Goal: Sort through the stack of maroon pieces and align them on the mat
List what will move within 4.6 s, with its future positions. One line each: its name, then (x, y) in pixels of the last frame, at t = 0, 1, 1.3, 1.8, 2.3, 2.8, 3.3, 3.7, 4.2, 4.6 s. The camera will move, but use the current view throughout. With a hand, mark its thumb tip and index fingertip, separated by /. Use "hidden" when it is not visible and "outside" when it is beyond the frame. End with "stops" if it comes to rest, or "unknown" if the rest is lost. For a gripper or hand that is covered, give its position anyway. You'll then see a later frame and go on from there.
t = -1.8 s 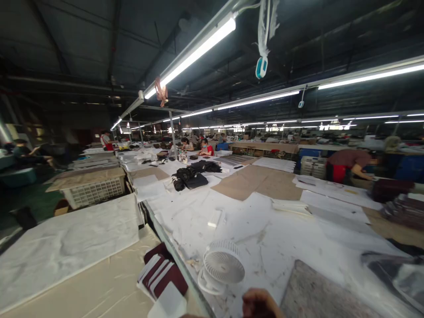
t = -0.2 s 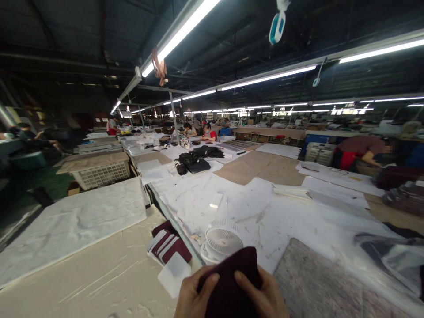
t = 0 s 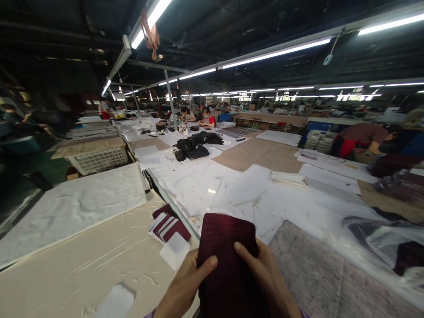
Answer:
fanned stack of maroon fabric pieces: (227, 263) (215, 269) (213, 271) (203, 259) (203, 265) (202, 267) (207, 262) (210, 265) (208, 265) (205, 270)
left hand: (219, 254)/(225, 248) (205, 252)/(213, 238) (203, 255)/(211, 242) (197, 245)/(203, 239) (200, 258)/(207, 247) (189, 256)/(193, 246) (196, 251)/(203, 242) (200, 248)/(203, 236) (200, 252)/(204, 240) (200, 261)/(206, 244)
right hand: (235, 240)/(231, 237) (239, 254)/(236, 242) (232, 253)/(232, 241) (233, 264)/(222, 261) (223, 249)/(218, 242) (243, 238)/(242, 244) (233, 266)/(232, 250) (225, 251)/(224, 257) (222, 252)/(226, 258) (221, 255)/(224, 242)

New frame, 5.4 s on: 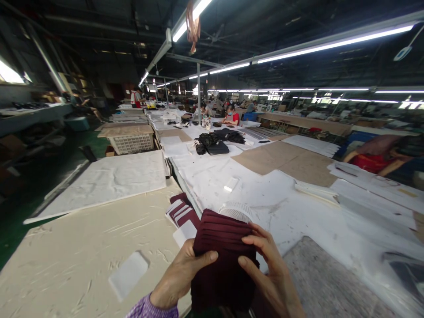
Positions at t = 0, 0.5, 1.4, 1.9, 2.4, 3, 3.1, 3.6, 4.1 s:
fanned stack of maroon fabric pieces: (223, 261) (220, 253) (221, 256) (219, 257) (222, 256) (219, 258) stops
left hand: (220, 252)/(226, 241) (215, 245)/(219, 235) (213, 243)/(218, 232) (214, 247)/(220, 235) (215, 245)/(220, 234) (214, 253)/(220, 239) (213, 252)/(219, 239) (212, 247)/(218, 238) (211, 244)/(215, 234)
right hand: (243, 255)/(244, 243) (242, 266)/(231, 251) (235, 259)/(231, 248) (234, 249)/(229, 240) (234, 246)/(232, 241) (241, 246)/(242, 223) (241, 247)/(242, 224) (238, 249)/(238, 230) (235, 245)/(233, 256)

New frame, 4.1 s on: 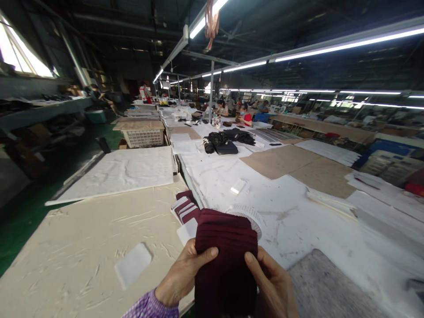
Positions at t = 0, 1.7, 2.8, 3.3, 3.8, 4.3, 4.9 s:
fanned stack of maroon fabric pieces: (225, 262) (219, 263) (214, 279) (218, 269) (224, 272) (222, 271) (230, 279)
left hand: (220, 250)/(225, 239) (213, 253)/(217, 241) (209, 273)/(219, 257) (211, 253)/(217, 244) (194, 223)/(212, 223) (195, 219)/(215, 222) (222, 270)/(225, 243)

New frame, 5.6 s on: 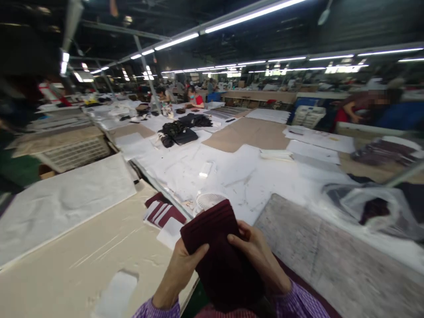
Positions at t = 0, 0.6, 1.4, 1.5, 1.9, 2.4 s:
fanned stack of maroon fabric pieces: (221, 252) outside outside outside outside outside
left hand: (207, 243)/(204, 227) (302, 291)/(303, 268) (284, 286)/(295, 295) (284, 286)/(295, 295) outside outside
right hand: (226, 235)/(224, 223) (354, 308)/(347, 308) (334, 317)/(337, 317) (335, 317)/outside (332, 315)/(335, 313) outside

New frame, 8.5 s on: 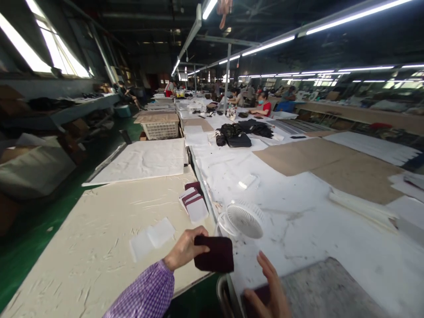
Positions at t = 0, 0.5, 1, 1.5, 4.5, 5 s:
compact stack of maroon fabric pieces: (215, 254) outside (135, 258) (119, 223) (40, 270) (31, 278)
left hand: (208, 248)/(206, 242) outside (119, 259)/(121, 249) (107, 230)/(114, 218) unknown
right hand: (250, 283)/(254, 262) outside/(237, 311) (142, 250)/(147, 242) (120, 227)/(128, 218) (22, 308)/(36, 268) outside/(23, 279)

